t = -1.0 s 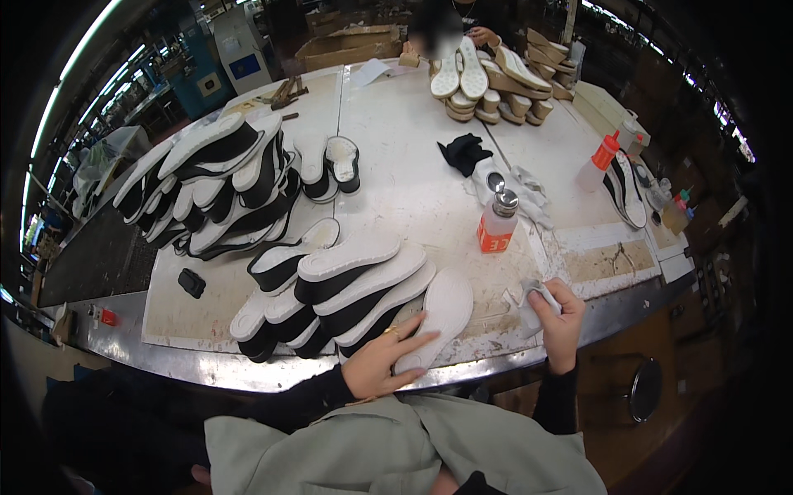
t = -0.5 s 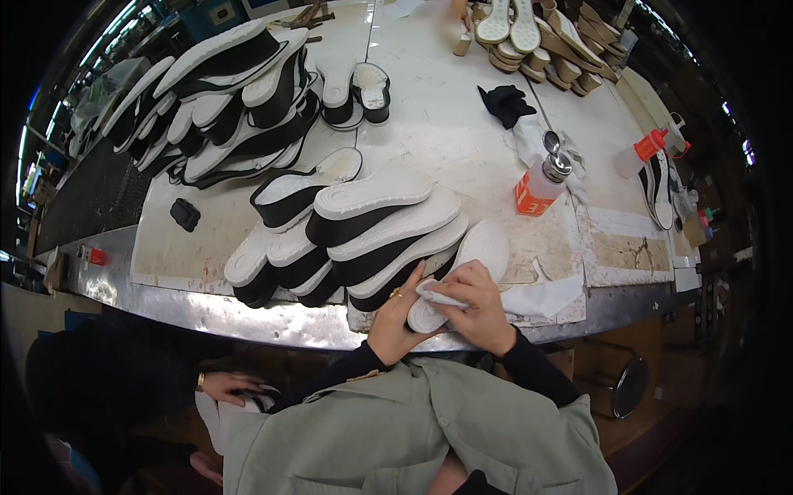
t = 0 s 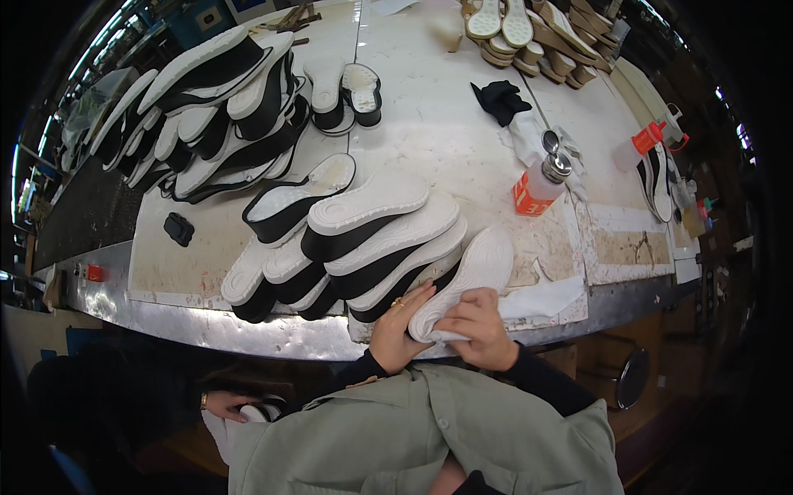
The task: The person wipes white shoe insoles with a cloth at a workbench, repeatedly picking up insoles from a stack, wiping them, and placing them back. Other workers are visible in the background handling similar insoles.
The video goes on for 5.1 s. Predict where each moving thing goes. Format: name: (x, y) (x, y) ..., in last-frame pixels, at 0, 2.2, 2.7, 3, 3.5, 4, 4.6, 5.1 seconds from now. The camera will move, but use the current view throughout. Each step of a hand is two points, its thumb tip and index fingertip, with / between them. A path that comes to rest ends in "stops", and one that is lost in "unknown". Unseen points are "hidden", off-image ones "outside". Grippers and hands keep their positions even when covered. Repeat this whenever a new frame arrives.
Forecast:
white wiping cloth: (520, 304) (532, 319) (495, 291) (512, 254) (506, 276) (521, 277) (561, 243) (572, 267)
white and black wedge sole: (467, 281) (460, 292) (457, 290) (449, 297) (236, 261) (241, 260) (252, 259) (252, 259)
white and black wedge sole: (362, 94) (362, 94) (362, 94) (362, 94) (362, 94) (361, 82) (384, 57) (501, 285)
left hand: (433, 338)/(435, 286) (430, 342)/(429, 296) (435, 337)/(433, 288) (417, 350)/(411, 296) (233, 305)/(206, 282) (365, 116)/(380, 102) (346, 100)/(358, 45) (460, 325)/(451, 280)
right hand: (449, 333)/(438, 322) (470, 315)/(473, 297) (489, 262)/(489, 251) (506, 233)/(510, 232) (504, 237)/(508, 235) (525, 230)/(529, 225) (547, 171)/(551, 166) (555, 250)/(555, 239)

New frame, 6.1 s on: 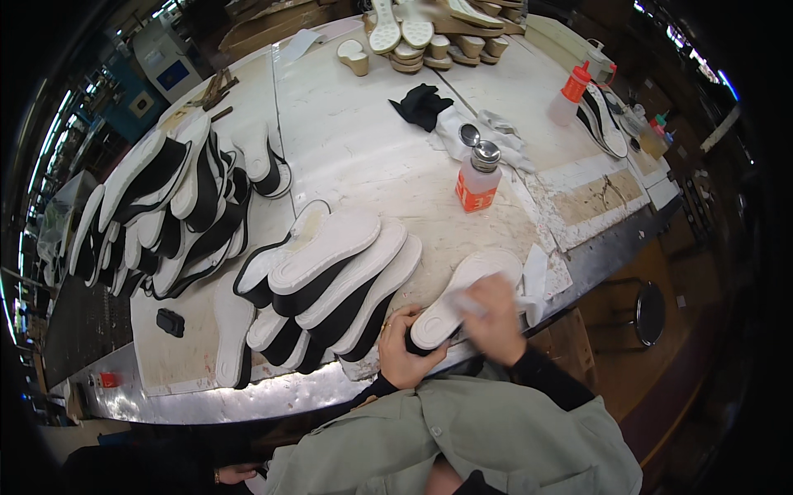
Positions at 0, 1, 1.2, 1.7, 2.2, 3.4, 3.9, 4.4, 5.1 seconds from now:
white wiping cloth: (527, 287) (517, 287) (503, 303) (516, 286) (502, 292) (517, 246) (515, 216) (521, 227) (512, 283)
white and black wedge sole: (461, 297) (453, 297) (459, 295) (456, 295) (458, 295) (215, 329) stops
white and black wedge sole: (258, 155) (258, 155) (258, 155) (258, 155) (258, 155) (249, 161) (261, 140) (429, 290) (449, 276)
left hand: (444, 341)/(419, 316) (446, 339)/(420, 313) (447, 339)/(420, 312) (446, 338)/(420, 312) (448, 334)/(421, 309) (291, 198)/(246, 173) (277, 166)/(251, 167) (416, 345)/(387, 300) (438, 336)/(419, 291)
right hand: (456, 315)/(453, 303) (476, 288)/(474, 278) (501, 283)/(507, 283) (469, 295)/(471, 293) (515, 255)/(519, 258) (514, 178)/(518, 173) (485, 153)/(489, 151) (486, 152)/(491, 148) (450, 326)/(435, 319)

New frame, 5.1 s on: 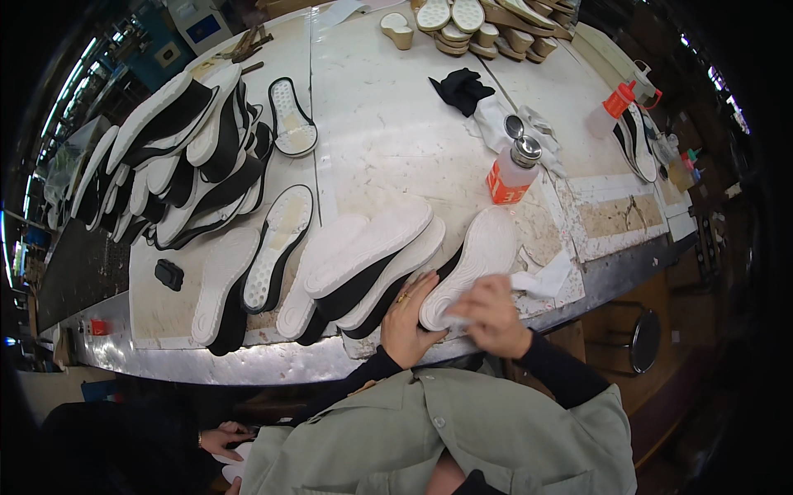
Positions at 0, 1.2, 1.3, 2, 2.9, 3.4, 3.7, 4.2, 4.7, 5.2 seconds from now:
white wiping cloth: (530, 285) (537, 277) (536, 281) (538, 294) (525, 286) (535, 284) (543, 277) (540, 225) (540, 222) (515, 288)
white and black wedge sole: (471, 266) (459, 279) (458, 281) (464, 277) (203, 304) (205, 322) stops
white and black wedge sole: (291, 116) (291, 116) (291, 116) (291, 116) (291, 116) (291, 116) (285, 102) (313, 68) (435, 304) (455, 309)
left hand: (446, 325)/(436, 276) (434, 335)/(425, 284) (434, 337)/(426, 287) (436, 335)/(427, 285) (225, 336)/(201, 322) (274, 240)/(244, 203) (332, 122)/(298, 101) (333, 83)/(291, 69) (472, 318)/(431, 253) (440, 340)/(411, 306)
right hand: (461, 316)/(448, 308) (485, 257)/(482, 247) (475, 260)/(472, 250) (487, 289)/(485, 278) (538, 229)/(538, 229) (556, 224)/(557, 225) (561, 222)/(566, 219) (533, 154)/(535, 149) (542, 147)/(547, 142) (491, 294)/(490, 284)

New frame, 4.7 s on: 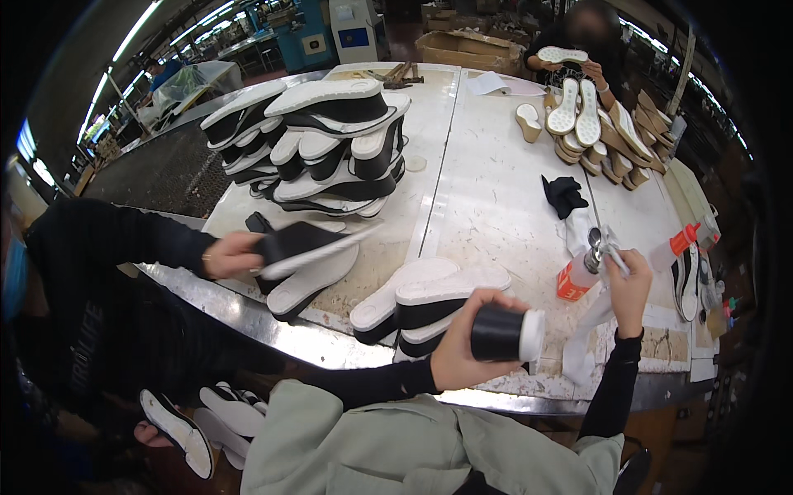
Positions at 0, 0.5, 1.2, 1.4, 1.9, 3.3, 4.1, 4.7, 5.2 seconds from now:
white wiping cloth: (587, 322) (551, 364) (543, 369) (548, 367) (567, 376) (535, 385) (549, 381) stops
white and black wedge sole: (506, 334) (498, 365) (512, 356) (514, 354) (503, 353) (503, 354) (369, 277) (344, 277) (273, 259)
left hand: (517, 366)/(511, 303) (471, 389)/(463, 350) (470, 381)/(469, 347) (469, 383)/(469, 347) (474, 383)/(462, 356) (476, 384)/(477, 344) (351, 322)/(320, 288) (339, 306)/(309, 285) (440, 345)/(440, 287)
right hand: (610, 262)/(614, 259) (531, 363)/(533, 354) (469, 380)/(465, 369) (474, 376)/(473, 363) (512, 376)/(515, 367) (552, 349)/(555, 349) (573, 344)/(572, 348) (568, 337)/(566, 343) (566, 338)/(565, 343)

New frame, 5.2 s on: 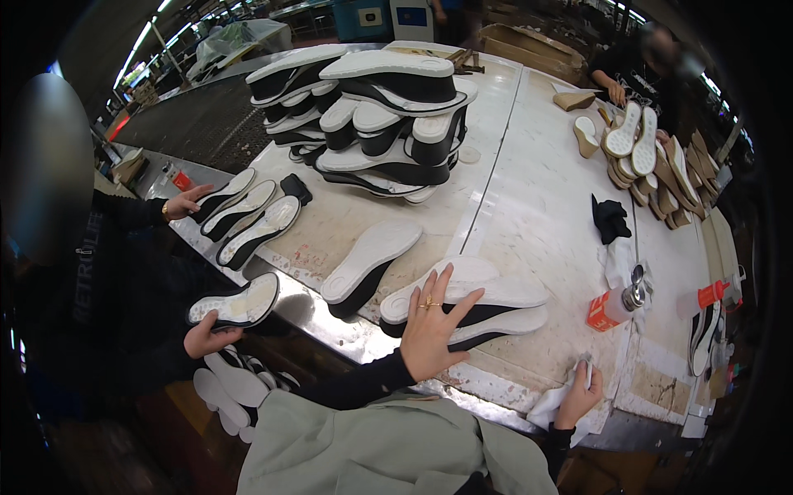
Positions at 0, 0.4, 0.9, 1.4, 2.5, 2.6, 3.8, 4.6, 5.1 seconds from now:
white wiping cloth: (555, 398) (559, 401) (556, 403) (556, 399) (650, 298) (646, 292) (549, 367) (541, 373) (531, 341)
small stack of wedge soles: (471, 306) (434, 268) (370, 246) (367, 244) (362, 254) stops
white and black wedge sole: (390, 74) (390, 74) (390, 74) (390, 74) (572, 250) (552, 247) (514, 319) (511, 322) (502, 321)
left hand: (464, 350)/(478, 291) (440, 306)/(441, 258) (365, 282)/(357, 237) (358, 267)/(355, 231) (536, 237)/(574, 260) (526, 266)/(555, 288) (471, 354)/(483, 317) (469, 353)/(483, 313) (463, 360)/(473, 316)
right hand: (583, 364)/(581, 368) (585, 363)/(581, 372) (585, 365)/(581, 375) (584, 364)/(581, 371) (644, 303)/(649, 301) (639, 301)/(644, 300) (470, 340)/(462, 327) (469, 351)/(464, 339) (528, 337)/(529, 319)

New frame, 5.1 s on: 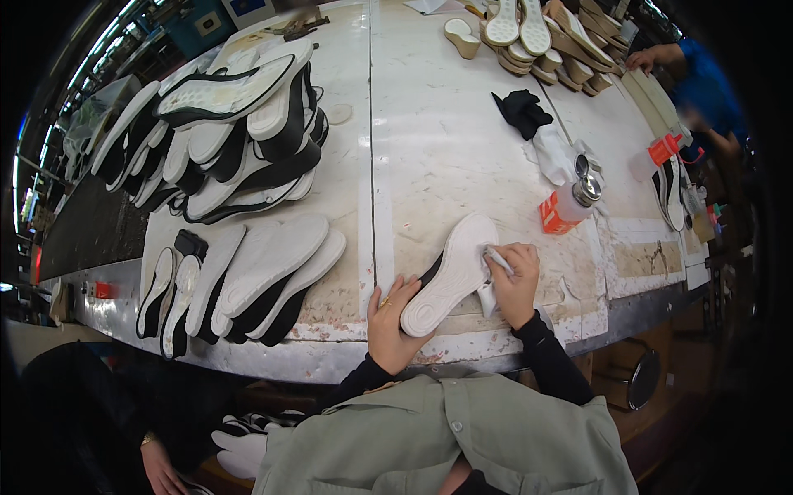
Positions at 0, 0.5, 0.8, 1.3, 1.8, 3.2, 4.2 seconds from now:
white wiping cloth: (491, 278) (486, 271) (486, 266) (503, 274) (511, 283) (590, 223) (529, 272)
white and black wedge sole: (451, 272) (446, 278) (446, 276) (447, 272) (384, 209) stops
white and black wedge sole: (226, 92) (226, 92) (226, 92) (226, 92) (226, 92) (430, 259) (452, 255)
left hand: (431, 328)/(418, 282) (427, 329)/(415, 284) (430, 326)/(414, 285) (427, 321)/(406, 283) (380, 236)/(348, 201) (416, 303)/(398, 260) (439, 310)/(417, 275)
right hand: (487, 275)/(478, 258) (473, 245)/(472, 234) (478, 238)/(477, 223) (497, 238)/(498, 233) (511, 242)/(514, 237) (580, 195)/(585, 188) (454, 292)/(441, 280)

